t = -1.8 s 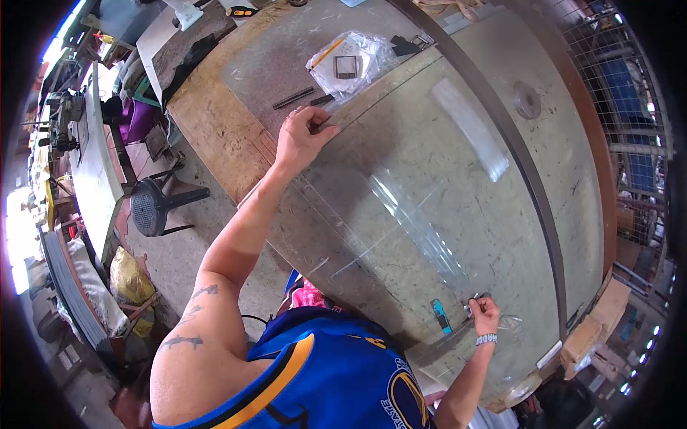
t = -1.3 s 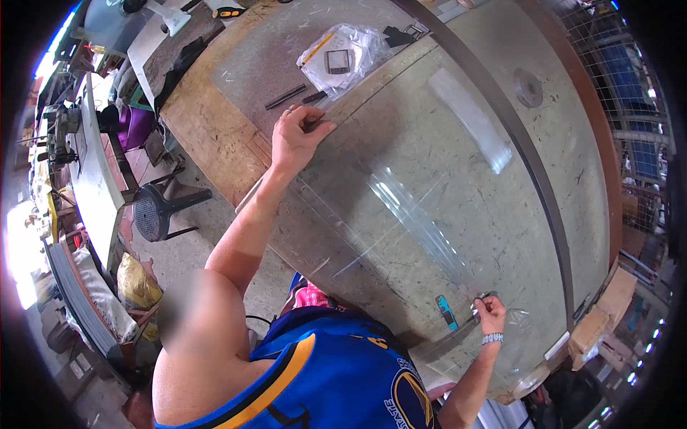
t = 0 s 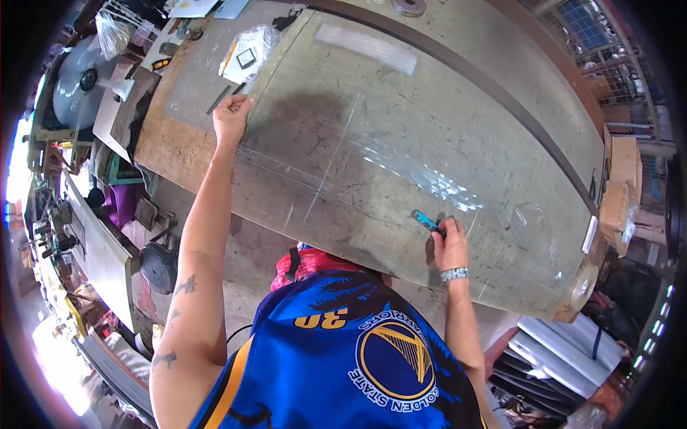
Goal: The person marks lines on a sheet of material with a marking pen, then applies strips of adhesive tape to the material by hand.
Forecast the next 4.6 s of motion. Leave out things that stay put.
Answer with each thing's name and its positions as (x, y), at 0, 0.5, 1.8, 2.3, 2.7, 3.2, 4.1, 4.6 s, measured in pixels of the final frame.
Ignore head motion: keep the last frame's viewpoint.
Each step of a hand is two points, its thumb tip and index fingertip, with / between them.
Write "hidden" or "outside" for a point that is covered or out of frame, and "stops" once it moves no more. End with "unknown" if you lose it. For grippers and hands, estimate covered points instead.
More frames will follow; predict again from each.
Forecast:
teal utility knife: (428, 223) (414, 229) (350, 164) (352, 161) (335, 200) (398, 219) (405, 213) (405, 213)
short clear plastic piece: hidden hidden hidden hidden hidden (312, 154) (317, 142) (328, 124)
left hand: (251, 99)/(245, 98) (251, 98)/(247, 97) (264, 89)/(259, 79) (334, 118)/(353, 127) (332, 119)/(352, 129) (311, 163)/(302, 133) (309, 148)/(304, 143) (334, 143)/(331, 129)
right hand: (439, 232)/(442, 225) (409, 204)/(408, 203) (346, 133)/(349, 135) (344, 131)/(346, 134) (323, 174)/(325, 179) (395, 226)/(408, 210) (340, 170)/(349, 162) (339, 121)/(345, 124)

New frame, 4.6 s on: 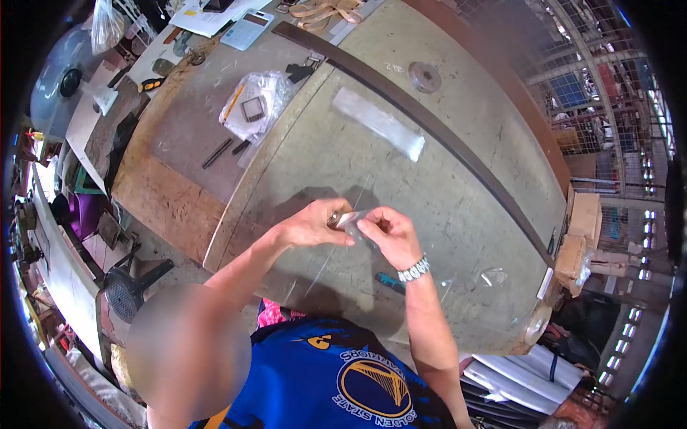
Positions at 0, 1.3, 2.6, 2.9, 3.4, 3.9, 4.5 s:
long clear plastic strip: (438, 273) (438, 273) (438, 273) (438, 273) (438, 273) (473, 299) (494, 325)
short clear plastic piece: (349, 221) (379, 124) stops
left hand: (352, 240)/(348, 223) (343, 113)/(332, 89) (346, 115)/(336, 92) (349, 108)/(336, 90) (329, 111)/(324, 96) (404, 275)/(422, 248) (445, 308)/(459, 291)
right hand: (361, 222)/(365, 225) (416, 147)/(418, 153) (425, 163)/(424, 155) (420, 164)/(418, 158) (439, 212)/(439, 201) (448, 290)/(461, 277) (450, 312)/(454, 304)

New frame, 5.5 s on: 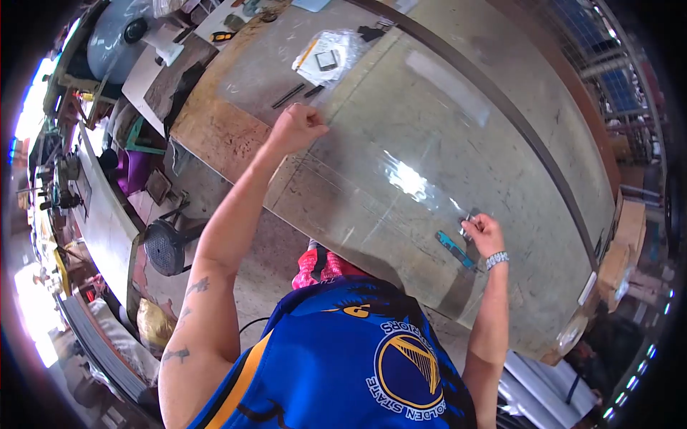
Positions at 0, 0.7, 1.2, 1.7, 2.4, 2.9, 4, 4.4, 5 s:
teal utility knife: (454, 249) (454, 249) (449, 249) (458, 278) (459, 253) (460, 273) (418, 207) (417, 204) (404, 236)
long clear plastic strip: (399, 175) (396, 172) (405, 178) (430, 200) (427, 194) (431, 189) (449, 198) stops
left hand: (325, 131)/(316, 122) (323, 122)/(313, 115) (320, 119)/(313, 113) (321, 117)/(314, 111) (320, 118)/(314, 113) (321, 118)/(315, 113) (332, 109)/(327, 95) (410, 163)/(425, 173) (409, 165)/(429, 169)
right hand: (463, 223)/(471, 229) (473, 214)/(481, 214) (456, 260)/(461, 248) (453, 256)/(449, 254) (466, 263)/(482, 230) (469, 254)/(467, 243) (421, 181)/(420, 179) (419, 179)/(420, 177) (400, 224)/(399, 218)

